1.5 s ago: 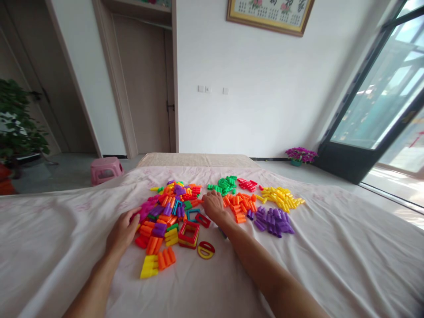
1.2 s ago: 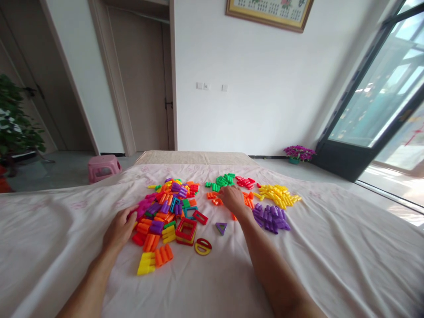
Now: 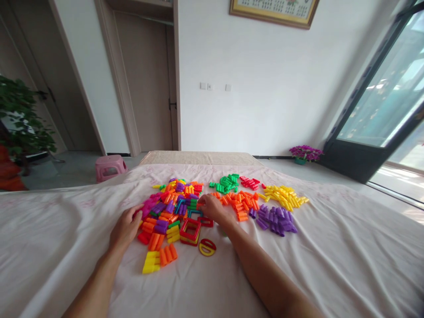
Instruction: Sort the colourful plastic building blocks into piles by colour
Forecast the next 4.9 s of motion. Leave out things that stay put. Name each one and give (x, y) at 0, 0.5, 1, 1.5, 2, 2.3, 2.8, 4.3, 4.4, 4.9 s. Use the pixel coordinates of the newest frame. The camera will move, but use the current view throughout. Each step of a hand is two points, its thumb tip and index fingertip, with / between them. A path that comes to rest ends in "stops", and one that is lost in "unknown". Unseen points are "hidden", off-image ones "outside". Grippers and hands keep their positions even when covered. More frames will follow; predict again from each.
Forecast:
small purple block: hidden hidden hidden (202, 198) (202, 198) (202, 198) (202, 198) (202, 198) (202, 198) (210, 200)
green ridged block: (193, 204) (186, 197) (173, 201) (168, 199) (179, 209) (175, 207) (169, 202) hidden hidden hidden
purple block: hidden (178, 194) (165, 196) (166, 193) (186, 204) (210, 196) hidden hidden hidden hidden
left hand: (140, 212)/(142, 206) (152, 205)/(152, 198) (170, 205)/(172, 200) (168, 204)/(168, 201) (179, 212)/(180, 211) (172, 208)/(172, 206) (165, 205)/(163, 198) (141, 208)/(143, 206) stops
right hand: (202, 207)/(200, 204) (192, 199)/(195, 197) (182, 206)/(186, 202) (227, 198)/(225, 199) (184, 210)/(182, 206) (211, 192)/(208, 193) (265, 193)/(263, 198) (207, 203)/(202, 191) (205, 203)/(200, 193) (212, 204)/(210, 195)

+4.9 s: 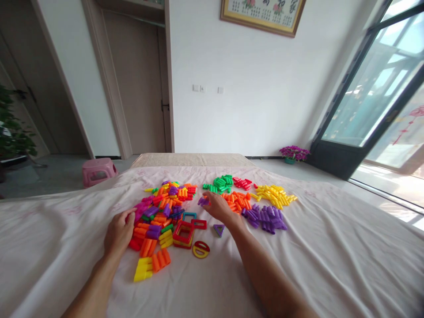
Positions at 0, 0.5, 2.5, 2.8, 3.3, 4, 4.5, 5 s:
small purple block: (203, 201) (252, 205) hidden hidden hidden hidden hidden hidden
left hand: (132, 213)/(135, 210) (132, 213)/(135, 210) (132, 213)/(135, 209) (132, 213)/(136, 209) (132, 213)/(136, 209) (132, 213)/(136, 209) (133, 211)/(136, 207) (157, 216)/(160, 206)
right hand: (206, 206)/(203, 196) (254, 208)/(248, 200) (234, 195)/(234, 193) (203, 206)/(200, 203) (200, 215)/(195, 212) (181, 215)/(178, 204) (175, 210)/(176, 209) (169, 210)/(173, 211)

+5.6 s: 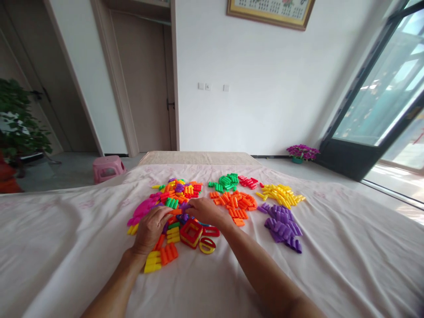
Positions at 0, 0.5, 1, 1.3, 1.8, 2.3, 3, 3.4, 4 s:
small orange block: (176, 212) (174, 213) (166, 207) (165, 207) (167, 206) (204, 197) hidden hidden hidden
left hand: (170, 215)/(171, 211) (172, 215)/(173, 212) (165, 212)/(164, 206) (163, 212)/(163, 204) (163, 211)/(162, 198) (145, 206)/(144, 197) (138, 209)/(139, 204) stops
right hand: (187, 211)/(190, 213) (187, 212)/(189, 215) (249, 203)/(253, 205) (280, 206)/(274, 203) (187, 207)/(184, 202) (209, 198)/(210, 201) (204, 214)/(197, 210) (199, 221)/(194, 216) (233, 193)/(229, 192)

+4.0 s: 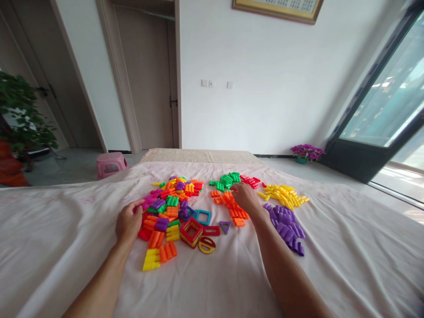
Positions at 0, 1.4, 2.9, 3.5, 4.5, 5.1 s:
purple ridged block: (162, 224) (162, 224) (162, 224) (162, 224) (160, 223) (243, 200)
right hand: (234, 192)/(231, 191) (250, 191)/(246, 190) (203, 202)/(203, 197) (256, 214)/(253, 212) (165, 227)/(167, 219) (245, 203)/(250, 206)

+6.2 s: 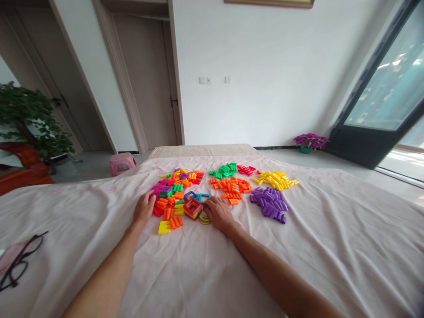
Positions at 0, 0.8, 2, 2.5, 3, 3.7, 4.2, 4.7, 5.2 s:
stack of red square magnetic tiles: (193, 208) (193, 208) (194, 208) (198, 207) (149, 201) (139, 199) stops
red rectangular magnetic tile: hidden hidden hidden hidden hidden hidden (208, 223) (194, 221) (181, 219)
teal square magnetic tile: (204, 198) (204, 198) (204, 198) (204, 198) (204, 198) (200, 200) (203, 207) (207, 213) (186, 214)
purple triangle tile: (217, 203) (217, 203) (217, 203) (217, 203) (217, 203) (217, 203) (217, 203) (217, 203) (212, 217)
dark blue square magnetic tile: (190, 196) (190, 196) (190, 196) (190, 196) (190, 196) (194, 194) (207, 213) hidden hidden
right hand: (205, 208)/(205, 207) (206, 208)/(206, 207) (207, 209)/(206, 206) (207, 206)/(208, 208) (209, 205)/(207, 205) (200, 205)/(197, 195) (211, 197)/(206, 201) (219, 190)/(212, 192) (217, 191)/(211, 193)

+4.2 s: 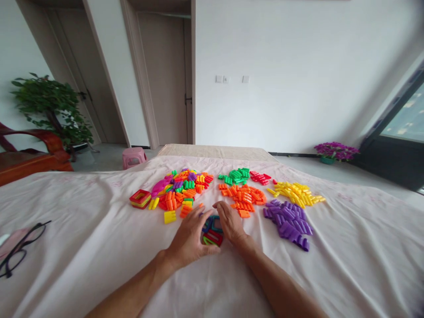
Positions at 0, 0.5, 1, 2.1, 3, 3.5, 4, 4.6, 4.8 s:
red rectangular magnetic tile: (213, 238) (198, 233) (183, 228) (116, 224) stops
teal square magnetic tile: (209, 216) (213, 224) (189, 222) (126, 217) stops
purple triangle tile: hidden (226, 227) (218, 233) hidden hidden hidden hidden hidden hidden
dark blue square magnetic tile: (213, 224) hidden hidden (136, 214) stops
yellow ridged block: (187, 210) (187, 210) (187, 210) (187, 210) (187, 210) (189, 206) (189, 205) (216, 185) (252, 180)
left hand: (214, 244)/(211, 211) (208, 235)/(213, 223) (219, 237)/(219, 233) (176, 205)/(173, 193) (163, 203)/(167, 197) (165, 204)/(169, 198) (167, 204)/(171, 198) (169, 206)/(172, 199) (169, 206)/(173, 200)
right hand: (219, 207)/(212, 210) (229, 200)/(220, 200) (227, 201)/(220, 201) (209, 216)/(204, 207) (229, 195)/(225, 188) (194, 216)/(189, 211) (197, 209)/(194, 207) (221, 191)/(217, 185) (254, 184)/(251, 179)

